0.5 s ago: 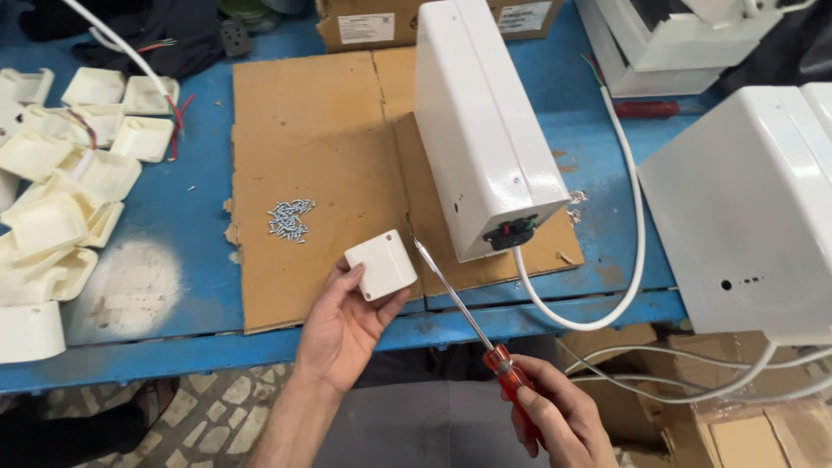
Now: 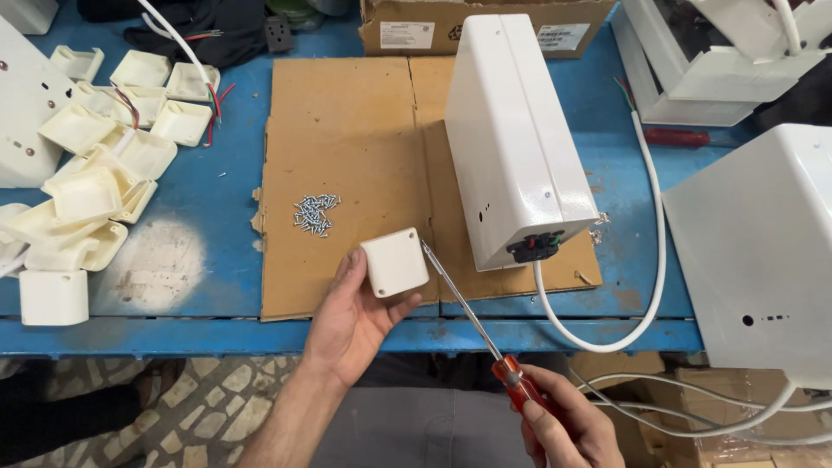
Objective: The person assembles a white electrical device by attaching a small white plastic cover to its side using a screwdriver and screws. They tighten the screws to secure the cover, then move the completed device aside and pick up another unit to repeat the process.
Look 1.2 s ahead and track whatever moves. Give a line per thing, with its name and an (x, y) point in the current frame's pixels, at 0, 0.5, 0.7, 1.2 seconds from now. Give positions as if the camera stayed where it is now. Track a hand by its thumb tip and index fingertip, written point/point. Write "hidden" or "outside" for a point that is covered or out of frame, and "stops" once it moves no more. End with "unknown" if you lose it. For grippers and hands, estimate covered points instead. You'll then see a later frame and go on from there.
red-handled screwdriver: (501, 359) (512, 364) (513, 366) (535, 347)
left hand: (353, 254)/(380, 246) (360, 244)/(389, 235) (369, 246)/(396, 239) (386, 258)/(399, 245)
right hand: (528, 403)/(522, 368) (538, 412)/(535, 372) (540, 410)/(539, 371) (564, 405)/(581, 365)

